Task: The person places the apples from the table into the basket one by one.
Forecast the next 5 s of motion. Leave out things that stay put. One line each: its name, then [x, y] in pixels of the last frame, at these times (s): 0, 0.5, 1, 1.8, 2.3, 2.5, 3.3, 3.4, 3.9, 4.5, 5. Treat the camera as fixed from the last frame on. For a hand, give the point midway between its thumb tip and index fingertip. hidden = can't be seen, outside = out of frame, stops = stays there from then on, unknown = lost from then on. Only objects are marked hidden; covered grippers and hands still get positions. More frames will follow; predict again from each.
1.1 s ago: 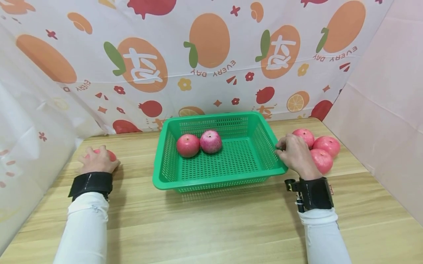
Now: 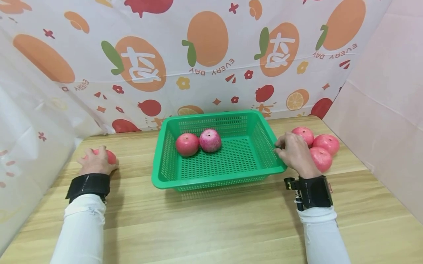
red apple: [102, 160] [105, 158] [113, 145] [121, 133] [131, 127] [137, 124] [154, 117] [156, 116] [170, 110] [189, 104] [195, 106]
left hand: [97, 158] [99, 156] [106, 143] [113, 131] [124, 126] [130, 122] [149, 117] [150, 115] [163, 109] [182, 102] [190, 104]

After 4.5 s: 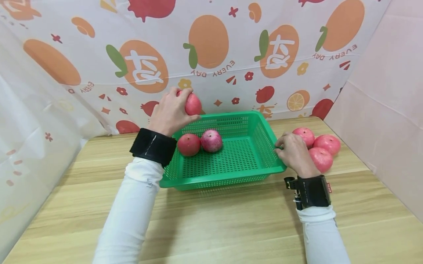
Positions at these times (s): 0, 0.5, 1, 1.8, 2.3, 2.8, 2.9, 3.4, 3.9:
red apple: [190, 105] [196, 107] [202, 107] [219, 112] [226, 117] [229, 122] [230, 124] [230, 125] [231, 128]
left hand: [183, 103] [191, 104] [197, 105] [214, 112] [221, 117] [224, 123] [224, 124] [225, 126] [226, 128]

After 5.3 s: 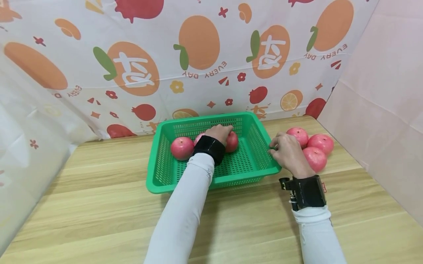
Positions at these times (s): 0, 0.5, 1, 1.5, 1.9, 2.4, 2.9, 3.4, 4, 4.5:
left hand: [218, 135] [217, 138] [216, 139] [218, 131] [208, 132] [201, 134] [182, 135] [156, 140] [141, 153] [143, 152]

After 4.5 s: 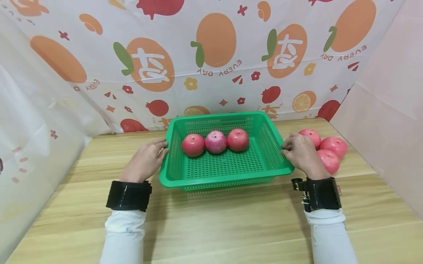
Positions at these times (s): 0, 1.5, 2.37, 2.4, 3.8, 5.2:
red apple: [327, 162] [327, 162] [327, 162] [327, 162] [323, 162] [321, 147]
right hand: [273, 149] [292, 141] [306, 143] [306, 144] [310, 154] [310, 141]

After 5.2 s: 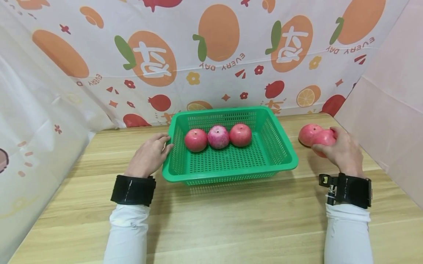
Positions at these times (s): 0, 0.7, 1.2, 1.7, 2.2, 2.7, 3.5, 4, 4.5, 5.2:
red apple: [325, 143] [321, 134] [314, 128] [307, 128] [297, 121] [289, 115] [272, 115] [253, 119] [245, 120] [234, 125]
right hand: [314, 137] [311, 126] [302, 119] [296, 118] [285, 111] [277, 105] [257, 106] [238, 113] [230, 115] [218, 121]

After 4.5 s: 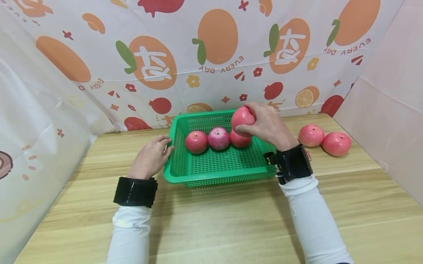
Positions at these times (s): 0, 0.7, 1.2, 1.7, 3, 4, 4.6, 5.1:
red apple: [245, 121] [234, 126] [227, 129] [222, 132] [209, 143] [198, 147] [199, 152] [200, 155]
right hand: [230, 116] [218, 123] [212, 126] [206, 128] [190, 141] [179, 148] [178, 153] [180, 156]

